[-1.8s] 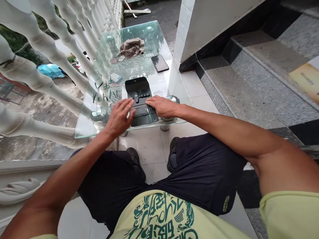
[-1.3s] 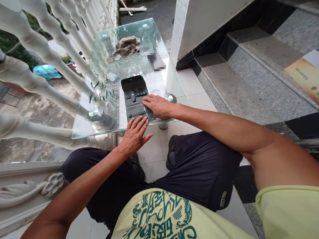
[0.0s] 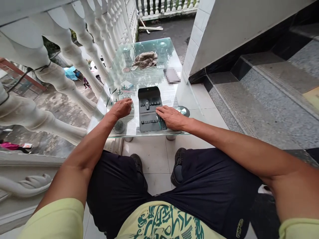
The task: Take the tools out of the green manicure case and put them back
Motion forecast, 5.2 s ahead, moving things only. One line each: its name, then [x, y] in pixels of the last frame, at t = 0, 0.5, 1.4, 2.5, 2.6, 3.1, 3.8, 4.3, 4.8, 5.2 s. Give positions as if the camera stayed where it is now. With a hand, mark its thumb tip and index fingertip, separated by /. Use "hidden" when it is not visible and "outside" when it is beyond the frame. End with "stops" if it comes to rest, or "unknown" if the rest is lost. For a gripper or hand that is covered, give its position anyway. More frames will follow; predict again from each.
slim green manicure tool: hidden hidden hidden [159, 119] [159, 119] [160, 122] [153, 121] [127, 112] hidden hidden
left hand: [129, 106]/[133, 104] [133, 103]/[134, 106] [141, 109]/[144, 107] [163, 138]/[167, 125] [163, 139]/[166, 125] [165, 143]/[163, 128] [149, 135]/[159, 129] [124, 118]/[129, 118] [152, 129]/[156, 119] [163, 137]/[164, 122]

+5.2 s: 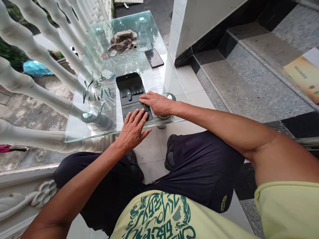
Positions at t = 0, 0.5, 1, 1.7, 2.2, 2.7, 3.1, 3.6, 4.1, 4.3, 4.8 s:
slim green manicure tool: [147, 110] [147, 113] [148, 121] [107, 109] hidden hidden hidden hidden hidden hidden hidden
slim green manicure tool: hidden hidden hidden hidden hidden hidden hidden [147, 111] [148, 114] [150, 120] [107, 108]
left hand: [149, 129]/[149, 114] [151, 133]/[153, 119] [145, 137]/[156, 131] [108, 117]/[111, 115] [108, 123]/[106, 108] [101, 122]/[96, 105] [147, 129]/[146, 107] [154, 133]/[152, 114] [148, 130]/[154, 125] [150, 134]/[155, 132] [106, 115]/[113, 114]

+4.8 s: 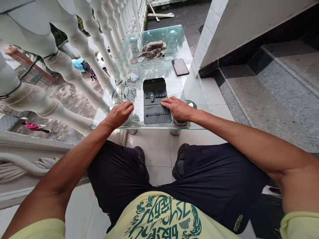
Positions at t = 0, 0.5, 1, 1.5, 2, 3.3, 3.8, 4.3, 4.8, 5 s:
slim metal manicure tool: hidden hidden [169, 110] [169, 114] [168, 122] hidden hidden hidden hidden hidden
right hand: [169, 112]/[157, 105] [170, 110]/[158, 105] [171, 108]/[159, 102] [171, 109]/[158, 103] [171, 110]/[158, 104] [171, 109]/[158, 104] [168, 110]/[157, 106] [162, 76]/[167, 78] [164, 79]/[165, 79] [164, 80]/[165, 79]

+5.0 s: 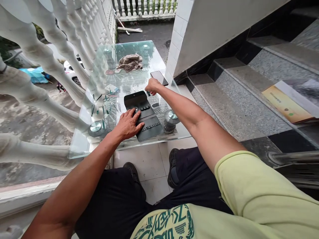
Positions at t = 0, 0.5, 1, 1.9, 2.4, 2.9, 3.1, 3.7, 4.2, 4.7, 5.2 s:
large green nail clipper: [149, 93] [152, 93] [148, 102] [148, 104] [150, 109] stops
left hand: [143, 123]/[140, 112] [147, 121]/[143, 108] [152, 120]/[148, 107] unknown
right hand: [147, 92]/[148, 92] [150, 92]/[151, 91] [147, 97]/[147, 99] [144, 102]/[147, 101] [149, 108]/[149, 106] [152, 109]/[148, 103] [151, 112]/[148, 105] [141, 91]/[145, 90] [147, 91]/[149, 91] [146, 93]/[146, 91] [147, 98]/[149, 95]

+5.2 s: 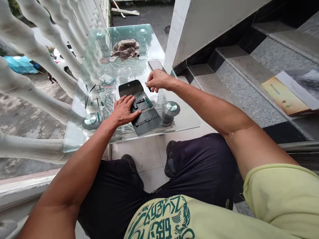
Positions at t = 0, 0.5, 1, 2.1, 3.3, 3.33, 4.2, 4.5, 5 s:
medium green nail clipper: [149, 88] [139, 93] [140, 99] [153, 108] stops
small green nail clipper: hidden hidden hidden hidden [135, 96] [135, 97] [134, 103] [142, 105] [142, 105]
right hand: [144, 89]/[146, 85] [139, 88]/[137, 89] [140, 95]/[139, 94] [147, 76]/[142, 78] [136, 90]/[137, 90] [136, 91]/[137, 90] [139, 98]/[137, 99] [142, 86]/[141, 89] [154, 85]/[153, 87]

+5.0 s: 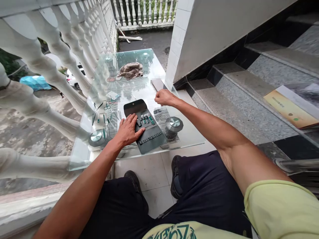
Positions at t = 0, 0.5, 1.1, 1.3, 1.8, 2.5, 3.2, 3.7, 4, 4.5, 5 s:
green manicure case: [144, 126] [154, 132] stops
left hand: [144, 128]/[139, 116] [153, 134]/[148, 120] [154, 133]/[147, 118] [153, 133]/[147, 117] [153, 133]/[148, 118] [153, 134]/[147, 119] [123, 115]/[124, 111] [90, 121]/[93, 119] [92, 120]/[94, 119] stops
right hand: [157, 102]/[157, 104] [149, 101]/[149, 101] [141, 97]/[142, 98] [145, 97]/[145, 98] [150, 110]/[153, 107] [152, 123]/[156, 118] [157, 108]/[159, 113] [159, 109]/[162, 114] [160, 110]/[163, 114] [160, 110]/[163, 115] [159, 112]/[163, 117]

